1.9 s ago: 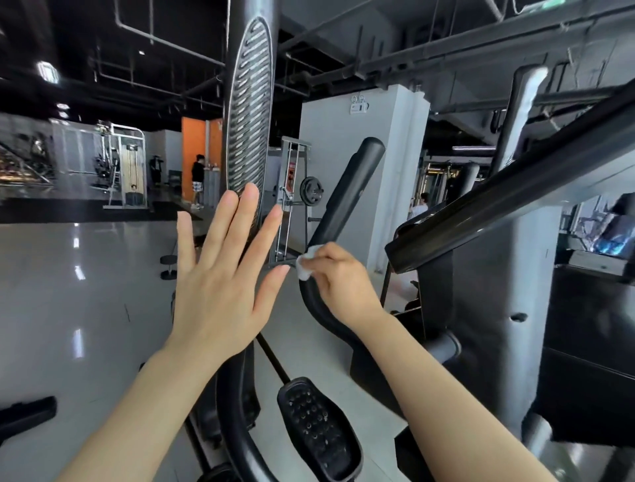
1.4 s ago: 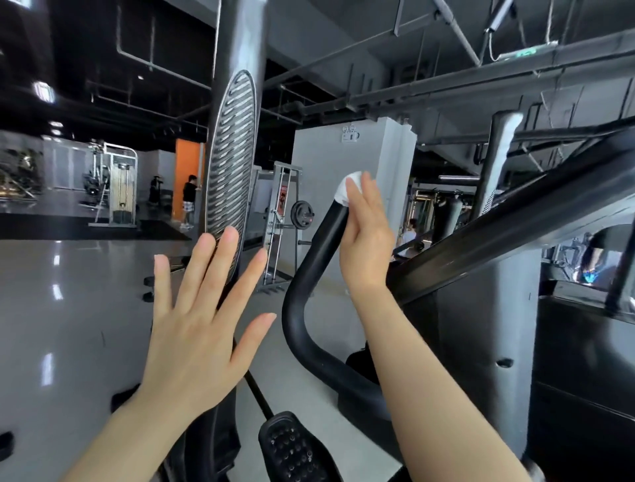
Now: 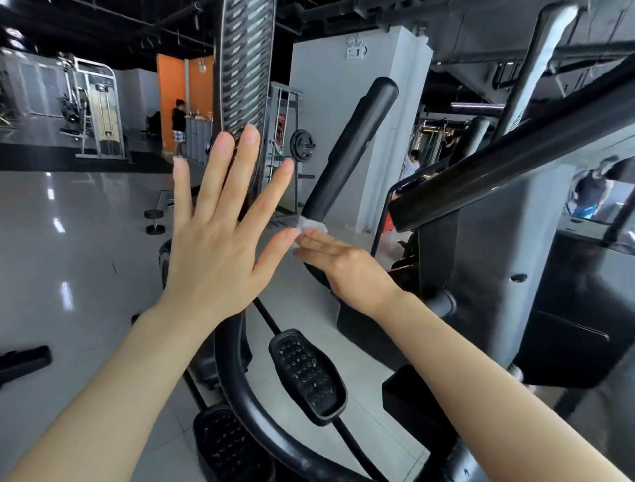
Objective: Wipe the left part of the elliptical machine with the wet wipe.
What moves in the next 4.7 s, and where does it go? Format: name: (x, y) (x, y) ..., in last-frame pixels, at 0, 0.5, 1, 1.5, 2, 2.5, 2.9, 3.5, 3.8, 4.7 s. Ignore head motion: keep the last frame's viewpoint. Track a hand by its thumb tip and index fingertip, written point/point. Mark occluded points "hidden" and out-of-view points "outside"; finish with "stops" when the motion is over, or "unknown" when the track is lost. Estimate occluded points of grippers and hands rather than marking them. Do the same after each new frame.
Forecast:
white wet wipe: (312, 228) (358, 203) (319, 232) (421, 305) (355, 298) (407, 299) (236, 135) (265, 180) (231, 260) (229, 354)
left hand: (292, 216)/(283, 153) (300, 231)/(287, 169) (295, 245)/(287, 187) (329, 313)/(321, 264) (345, 356)/(333, 315) (325, 342)/(322, 312) (134, 272)/(155, 248) (151, 301)/(163, 272) (159, 334)/(165, 302) (181, 433)/(182, 400)
right hand: (336, 265)/(298, 250) (389, 220)/(375, 193) (324, 291)/(326, 257) (497, 351)/(454, 314) (385, 321)/(365, 316) (461, 310)/(419, 280) (291, 206)/(253, 131) (283, 248)/(270, 196) (232, 305)/(227, 269) (258, 390)/(231, 360)

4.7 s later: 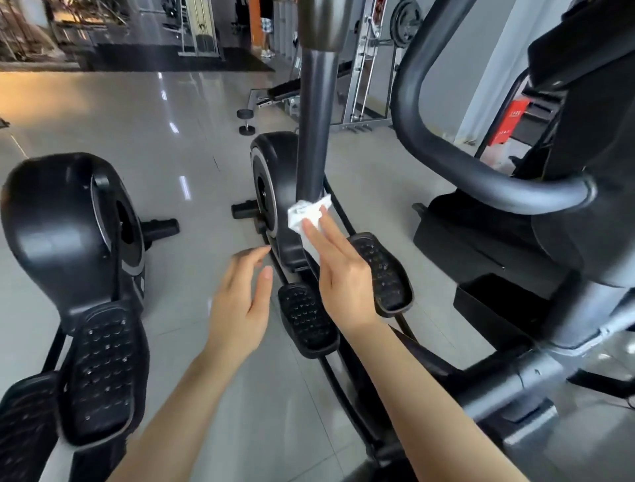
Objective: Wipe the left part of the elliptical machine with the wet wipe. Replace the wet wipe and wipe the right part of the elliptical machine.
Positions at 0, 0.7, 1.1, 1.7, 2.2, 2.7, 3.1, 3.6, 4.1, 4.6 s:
white wet wipe: (309, 215) (455, 367) (448, 373) (440, 381) (437, 374) outside outside hidden hidden hidden
left hand: (266, 266)/(268, 246) (374, 373)/(375, 365) (383, 368)/(388, 363) (427, 386)/(438, 376) (433, 397)/(432, 383) (552, 481)/(572, 465) unknown
right hand: (333, 252)/(309, 220) (459, 362)/(450, 364) (483, 393)/(463, 391) (465, 404)/(456, 388) (485, 405)/(460, 384) outside unknown

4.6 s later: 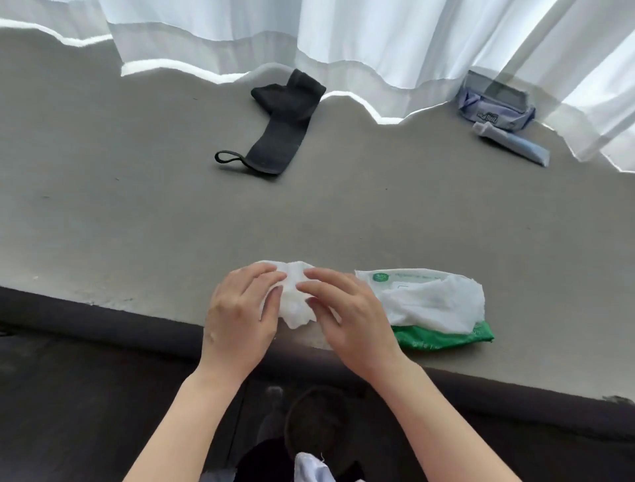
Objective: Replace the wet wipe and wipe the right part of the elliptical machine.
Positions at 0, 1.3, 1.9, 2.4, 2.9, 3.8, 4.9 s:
white wet wipe: (433, 302) (440, 303) outside outside hidden hidden hidden
left hand: (276, 285)/(280, 275) (437, 296)/(433, 267) outside outside unknown
right hand: (315, 296)/(302, 288) (474, 281)/(462, 278) outside outside unknown

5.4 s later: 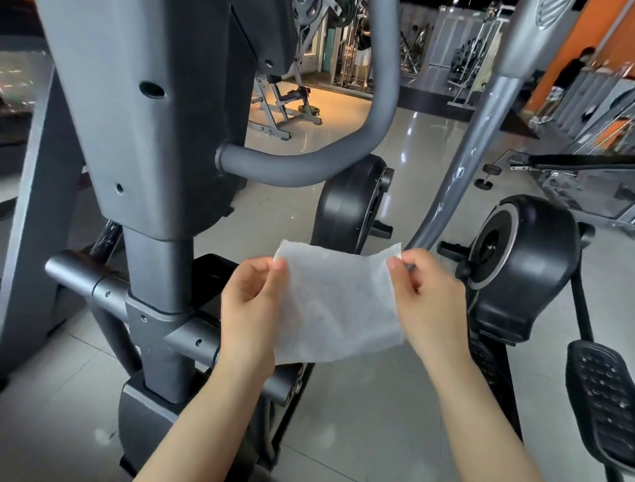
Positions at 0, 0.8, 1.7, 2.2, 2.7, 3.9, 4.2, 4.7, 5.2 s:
white wet wipe: (337, 303) (341, 300) (322, 266) (331, 262) (341, 192) (346, 181) (364, 116) outside (379, 43)
left hand: (279, 257)/(286, 267) (321, 254)/(331, 265) (296, 183)/(289, 223) (352, 156)/(350, 184) (333, 185)/(348, 189) (344, 156)/(342, 153) (316, 95)/(303, 82) (231, 37)/outside (231, 49)/outside
right hand: (393, 260)/(395, 277) (356, 298)/(350, 286) (382, 273)/(370, 266) (334, 245)/(309, 206) (342, 178)/(335, 166) (373, 175)/(341, 150) (378, 71)/(361, 69) outside (384, 71)/(366, 71)

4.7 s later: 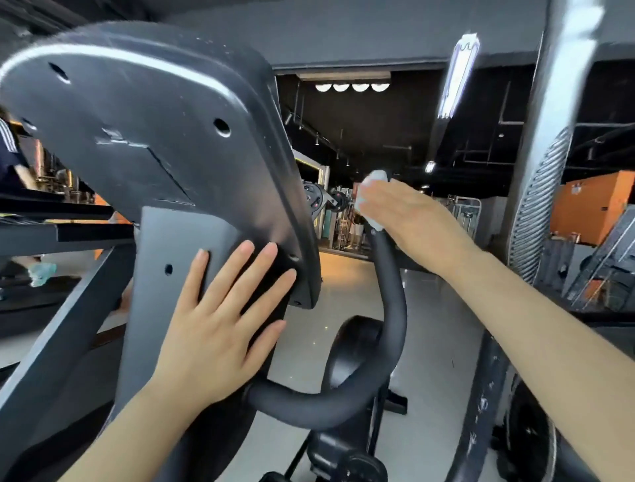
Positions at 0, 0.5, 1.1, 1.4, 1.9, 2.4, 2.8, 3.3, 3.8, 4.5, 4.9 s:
white wet wipe: (371, 197) (387, 291) (393, 302) (388, 352) (406, 314) (395, 264) (389, 355) (362, 386) (382, 338) (297, 409) (433, 375)
left hand: (277, 311)/(286, 264) (275, 319)/(278, 276) (263, 338)/(268, 295) (312, 392)/(315, 347) (337, 389)/(319, 351) (337, 394)/(319, 350) (338, 395)/(321, 351) (218, 401)/(205, 355) (218, 398)/(208, 354) (210, 401)/(208, 356) (211, 399)/(208, 358)
right hand: (393, 212)/(367, 206) (395, 313)/(378, 308) (397, 344)/(382, 333) (388, 363)/(366, 365) (406, 346)/(390, 317) (397, 294)/(378, 271) (401, 356)/(376, 358) (352, 395)/(334, 378) (399, 337)/(385, 340) (317, 424)/(288, 401) (448, 380)/(433, 347)

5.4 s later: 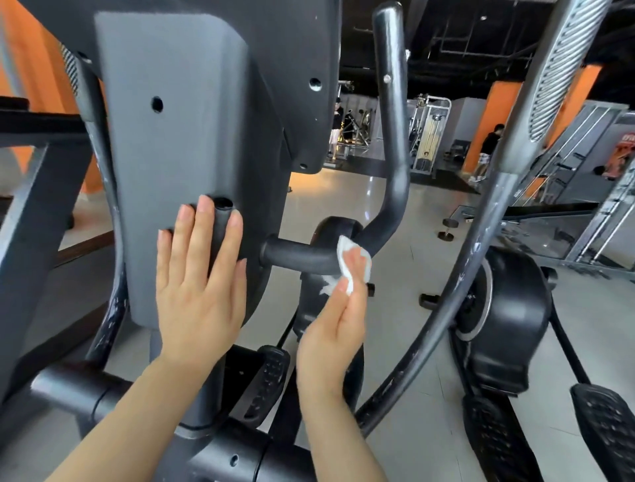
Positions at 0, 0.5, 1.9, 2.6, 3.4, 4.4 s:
white wet wipe: (350, 264) (344, 266) (354, 256) (447, 211) (419, 95) (402, 182)
left hand: (230, 253)/(224, 209) (230, 251)/(226, 208) (225, 255)/(226, 211) (469, 230)/(454, 204) (393, 67)/(384, 16) (375, 203)/(378, 164)
right hand: (348, 282)/(346, 247) (321, 289)/(328, 254) (377, 274)/(346, 269) (450, 190)/(429, 195) (430, 87)/(418, 74) (415, 207)/(402, 175)

